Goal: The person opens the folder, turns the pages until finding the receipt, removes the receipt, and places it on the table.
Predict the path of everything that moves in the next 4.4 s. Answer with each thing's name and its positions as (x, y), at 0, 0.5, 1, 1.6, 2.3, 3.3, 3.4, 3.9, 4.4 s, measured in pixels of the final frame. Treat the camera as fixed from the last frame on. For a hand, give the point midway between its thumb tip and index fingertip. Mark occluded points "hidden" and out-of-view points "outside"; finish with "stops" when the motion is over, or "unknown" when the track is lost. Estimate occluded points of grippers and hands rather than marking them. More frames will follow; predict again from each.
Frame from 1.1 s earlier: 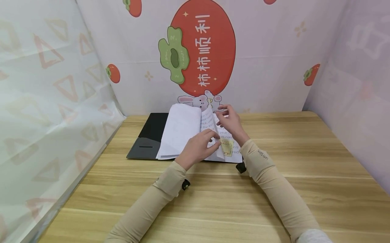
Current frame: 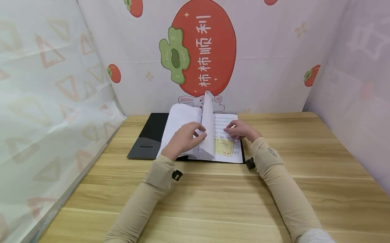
white paper page: (208, 127) (203, 127) (195, 126) (189, 127) (184, 132) stops
yellow receipt: (223, 147) (223, 147) (223, 147) (223, 147) (223, 147) (211, 146) (211, 146) (214, 143) hidden
left hand: (206, 134) (199, 131) (186, 127) (176, 133) (169, 141) (170, 146) (170, 146) (174, 139) unknown
right hand: (226, 131) (229, 138) (230, 143) (230, 144) (229, 143) (229, 141) (229, 141) (228, 135) unknown

